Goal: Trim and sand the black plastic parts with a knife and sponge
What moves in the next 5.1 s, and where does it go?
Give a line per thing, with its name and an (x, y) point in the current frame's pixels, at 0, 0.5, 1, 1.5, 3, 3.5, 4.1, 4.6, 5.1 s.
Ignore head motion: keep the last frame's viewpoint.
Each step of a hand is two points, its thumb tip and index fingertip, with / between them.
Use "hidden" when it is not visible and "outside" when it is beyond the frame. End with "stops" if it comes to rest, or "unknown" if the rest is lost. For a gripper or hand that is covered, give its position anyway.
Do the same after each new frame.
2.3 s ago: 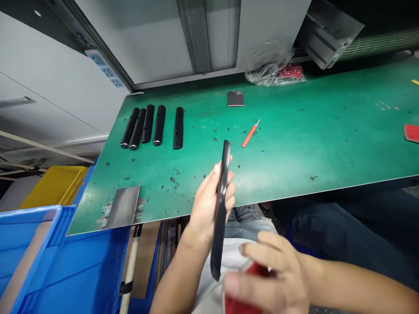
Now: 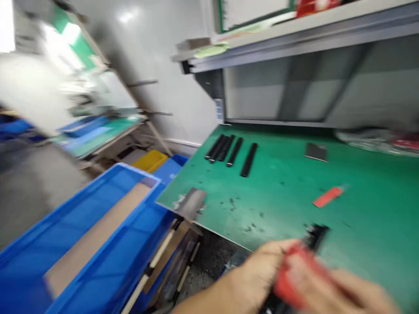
long black plastic shell: hidden (329, 310) outside outside (313, 224) (308, 213) (257, 162) (264, 164) (264, 164)
red sanding sponge: hidden (371, 239) outside (366, 283) outside outside outside outside outside

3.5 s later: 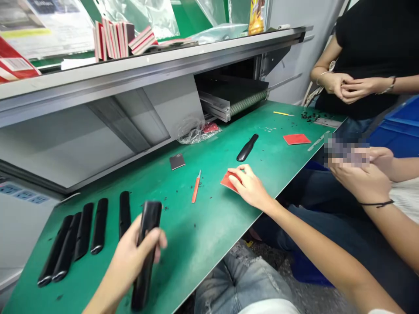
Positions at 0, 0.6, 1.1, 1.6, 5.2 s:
long black plastic shell: (146, 255) (133, 215) (113, 229) (113, 229) hidden
left hand: (161, 228)/(162, 211) (138, 190)/(129, 196) (144, 238)/(143, 225) (192, 269)/(195, 253) unknown
right hand: (232, 177)/(228, 172) (233, 183)/(233, 182) (234, 184)/(237, 179) (232, 186)/(234, 181) unknown

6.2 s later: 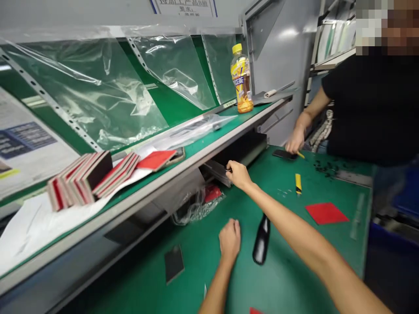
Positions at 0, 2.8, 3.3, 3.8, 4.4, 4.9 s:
red-handled knife: (205, 292) (205, 292) (205, 292) (205, 292) (221, 268) outside
right hand: (223, 170)/(226, 167) outside outside outside outside unknown

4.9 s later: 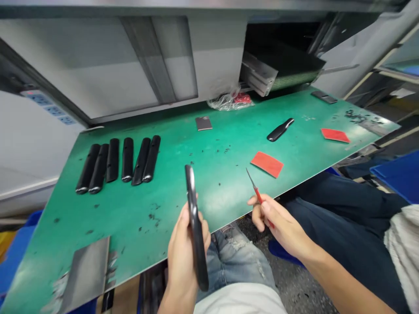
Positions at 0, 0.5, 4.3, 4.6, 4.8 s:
long black plastic shell: (196, 227) (202, 216) hidden (189, 222) (194, 223)
red-handled knife: (259, 198) (237, 243) hidden hidden (254, 241)
left hand: (193, 205)/(196, 198) (193, 199)/(203, 193) unknown
right hand: (262, 201)/(249, 201) (239, 246)/(223, 242) (327, 210)/(307, 214) (254, 233)/(249, 232) (245, 254)/(233, 245)

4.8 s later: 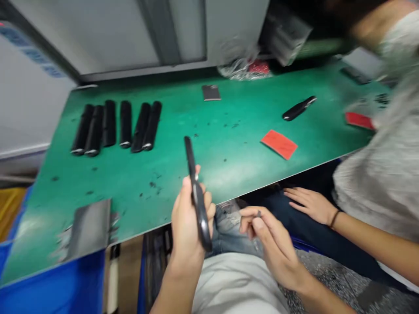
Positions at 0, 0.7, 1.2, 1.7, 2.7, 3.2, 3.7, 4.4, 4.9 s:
long black plastic shell: (197, 194) (206, 191) (205, 188) (203, 187) (192, 205) (213, 254) (201, 276) (203, 300) (208, 298)
red-handled knife: (261, 216) (241, 207) (245, 223) (246, 227) (251, 257) (258, 242) (251, 254) (254, 265) (256, 269)
left hand: (189, 178)/(199, 168) (197, 180)/(205, 167) (196, 177)/(210, 175) (193, 175)/(204, 169) (212, 222)/(221, 209) (232, 288)/(224, 230) (217, 271)/(224, 271) (225, 310)/(227, 278) outside/(227, 278)
right hand: (250, 227)/(237, 218) (203, 273)/(224, 229) (208, 260)/(231, 237) (211, 250)/(237, 247) (225, 281)/(224, 261) outside/(245, 264) outside/(252, 278) outside/(251, 290) outside/(248, 294)

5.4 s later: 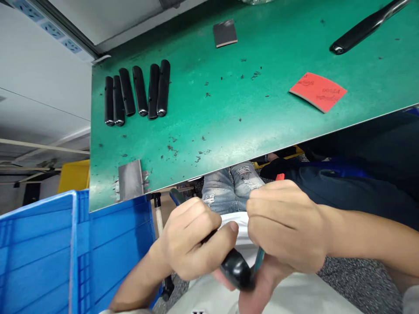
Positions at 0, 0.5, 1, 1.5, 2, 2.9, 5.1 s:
long black plastic shell: (211, 238) (203, 235) (210, 237) (214, 232) (222, 233) (235, 219) hidden
red-handled knife: (267, 225) (261, 224) (262, 223) (260, 214) (268, 216) (274, 198) (277, 180)
left hand: (236, 255)/(236, 231) (224, 224)/(227, 238) (228, 253)/(232, 223) (228, 255)/(234, 222) (230, 255)/(237, 212) (236, 252)/(245, 193) unknown
right hand: outside/(272, 244) outside/(265, 241) (228, 288)/(256, 239) (243, 229)/(250, 235) (240, 228)/(249, 229) (234, 237)/(265, 213) (229, 212)/(258, 196)

